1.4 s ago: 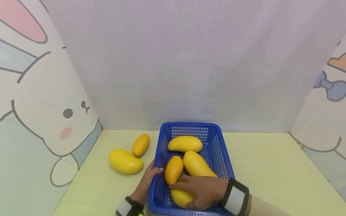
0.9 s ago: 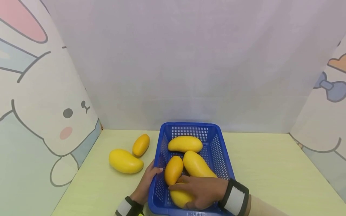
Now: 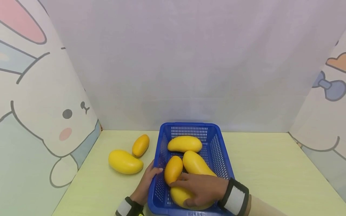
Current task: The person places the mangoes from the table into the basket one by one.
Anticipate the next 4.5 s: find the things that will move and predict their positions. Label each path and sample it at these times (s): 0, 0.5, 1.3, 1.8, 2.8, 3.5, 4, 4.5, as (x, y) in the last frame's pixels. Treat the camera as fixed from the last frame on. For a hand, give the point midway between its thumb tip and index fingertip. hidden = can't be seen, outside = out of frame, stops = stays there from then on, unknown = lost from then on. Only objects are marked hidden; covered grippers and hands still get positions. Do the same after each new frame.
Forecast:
right hand: (179, 194) (178, 190) (179, 176) (182, 167) (188, 160) (190, 156) (203, 147) (213, 141)

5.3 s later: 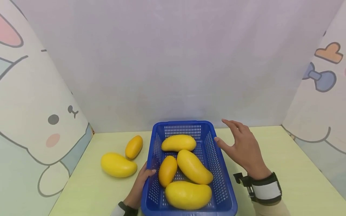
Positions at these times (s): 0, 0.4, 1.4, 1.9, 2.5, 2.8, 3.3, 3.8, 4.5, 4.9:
left hand: (157, 161) (156, 161) (157, 161) (157, 161) (157, 161) (156, 162) (154, 159) (139, 149) (126, 146) (123, 150)
right hand: (222, 130) (225, 130) (217, 135) (212, 140) (213, 143) stops

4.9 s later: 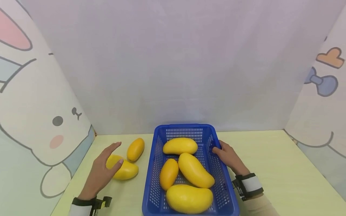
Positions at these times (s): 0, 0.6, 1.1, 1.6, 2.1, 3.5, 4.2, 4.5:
left hand: (125, 152) (132, 161) (134, 166) (133, 167) (131, 169) (131, 171) (130, 165) (130, 162)

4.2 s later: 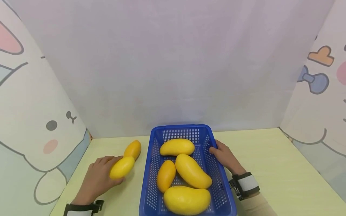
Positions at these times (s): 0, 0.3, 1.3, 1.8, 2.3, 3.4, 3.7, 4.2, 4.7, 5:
yellow mango: (118, 169) (118, 167) (124, 162) (126, 162) (131, 164) (140, 169) (138, 169) (137, 166) (140, 164) (143, 162)
left hand: (127, 168) (127, 164) (132, 160) (135, 160) (140, 162) (148, 167) (146, 167) (145, 164) (148, 162) (151, 160)

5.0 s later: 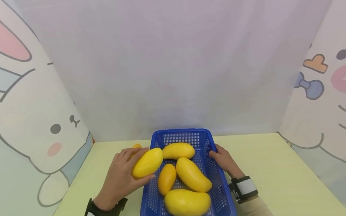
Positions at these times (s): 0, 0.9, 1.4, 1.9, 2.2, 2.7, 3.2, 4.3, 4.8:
yellow mango: (145, 164) (159, 157) (167, 153) (172, 152) (175, 151) (179, 151) stops
left hand: (153, 162) (166, 155) (173, 152) (179, 151) (182, 150) (185, 149) stops

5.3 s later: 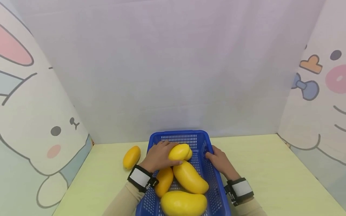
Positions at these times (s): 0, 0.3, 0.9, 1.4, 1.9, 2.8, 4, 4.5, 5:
left hand: (182, 152) (182, 152) (182, 153) (182, 152) (182, 151) (182, 151) (181, 141) (176, 136) (174, 135)

